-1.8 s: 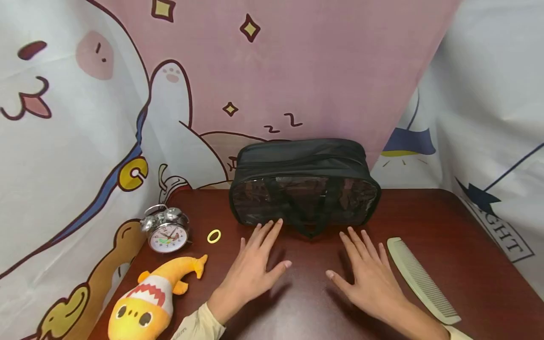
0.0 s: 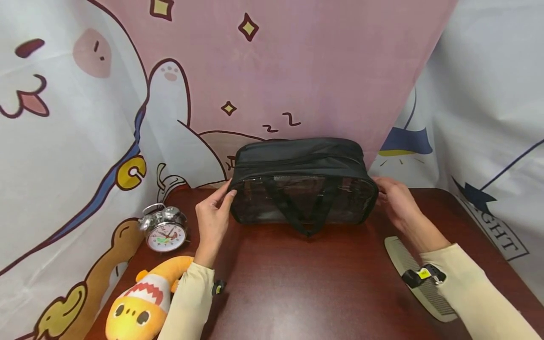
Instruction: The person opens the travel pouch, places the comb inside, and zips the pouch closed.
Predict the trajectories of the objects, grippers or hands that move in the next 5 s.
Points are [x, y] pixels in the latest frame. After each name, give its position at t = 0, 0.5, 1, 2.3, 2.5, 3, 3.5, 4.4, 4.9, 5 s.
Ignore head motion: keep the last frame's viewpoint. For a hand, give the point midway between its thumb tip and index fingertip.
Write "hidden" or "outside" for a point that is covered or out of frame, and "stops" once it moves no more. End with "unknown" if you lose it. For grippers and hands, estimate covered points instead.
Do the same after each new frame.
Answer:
right hand: [377, 180] [376, 187] [375, 190] [377, 159] [371, 155] [357, 149] [344, 146] [325, 145] [310, 147] [306, 148]

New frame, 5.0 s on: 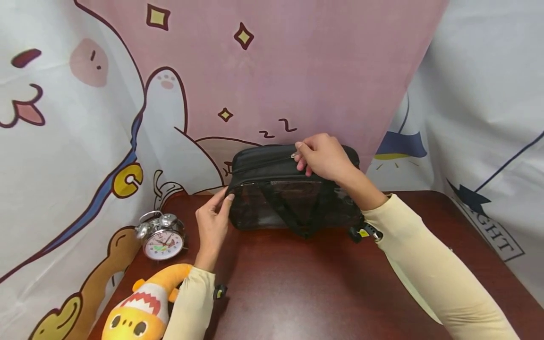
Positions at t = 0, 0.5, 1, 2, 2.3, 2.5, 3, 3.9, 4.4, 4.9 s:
right hand: [302, 153] [288, 156] [271, 157] [251, 162] [251, 163] [250, 164] [250, 157] [308, 152] [370, 174] [409, 212]

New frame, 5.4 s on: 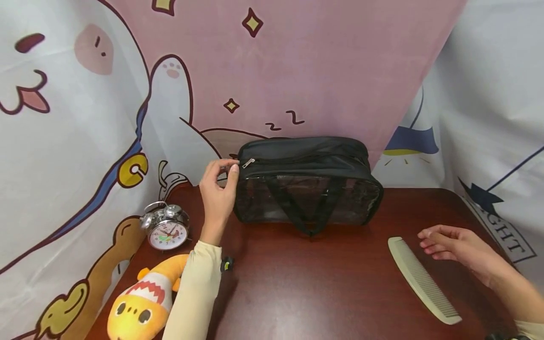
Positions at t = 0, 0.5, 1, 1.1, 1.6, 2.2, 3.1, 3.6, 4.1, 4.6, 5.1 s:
pale green comb: [422, 280] [422, 280] [422, 280] [422, 280] [422, 280] [421, 280] [421, 280] [425, 281] [424, 278] [423, 258] [426, 218]
left hand: [244, 164] [279, 161] [281, 161] [281, 161] [282, 159] stops
right hand: [430, 237] [431, 253] [435, 258] [435, 259] [435, 272] [430, 277] [431, 278] [437, 279] [439, 272] [442, 253] [448, 213]

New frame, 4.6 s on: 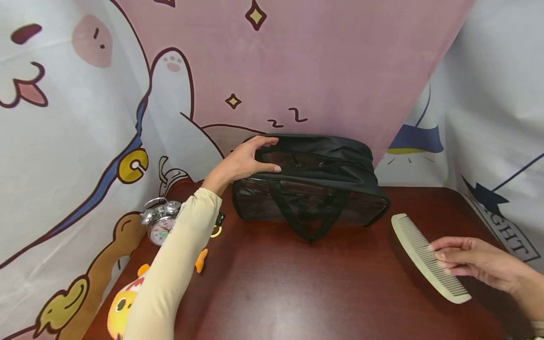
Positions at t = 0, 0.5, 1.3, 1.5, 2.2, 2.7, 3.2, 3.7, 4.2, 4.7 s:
pale green comb: [428, 260] [434, 219] [388, 158] [367, 150] [320, 117] [308, 122] [306, 134] [301, 157] hidden hidden
right hand: [445, 254] [452, 213] [408, 153] [387, 145] [339, 121] [325, 127] [327, 139] [328, 158] [329, 154] [326, 148]

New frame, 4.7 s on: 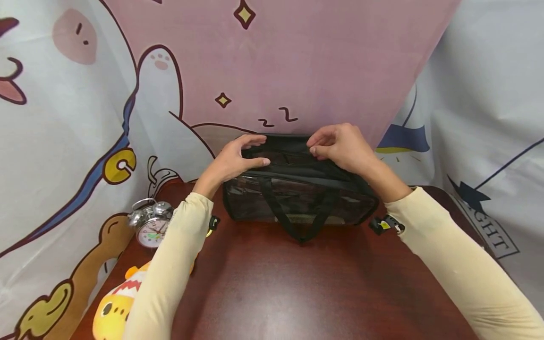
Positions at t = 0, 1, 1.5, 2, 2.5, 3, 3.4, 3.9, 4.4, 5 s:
left hand: [272, 150] [231, 156] [234, 178] stops
right hand: [316, 148] [312, 137] [289, 146] [256, 153] [239, 153] [238, 155] [235, 167] [237, 171] [242, 169] [246, 166]

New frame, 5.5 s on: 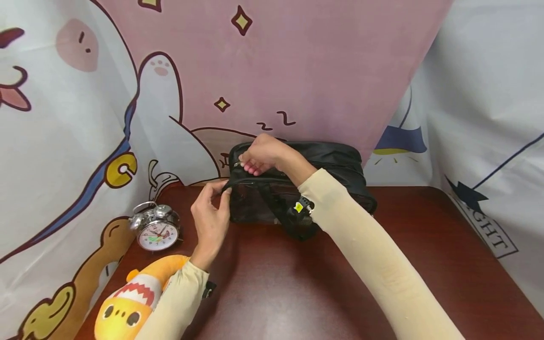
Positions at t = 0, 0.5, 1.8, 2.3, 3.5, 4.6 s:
right hand: [246, 164] [253, 161] [268, 155] [281, 151] [335, 148] [373, 163]

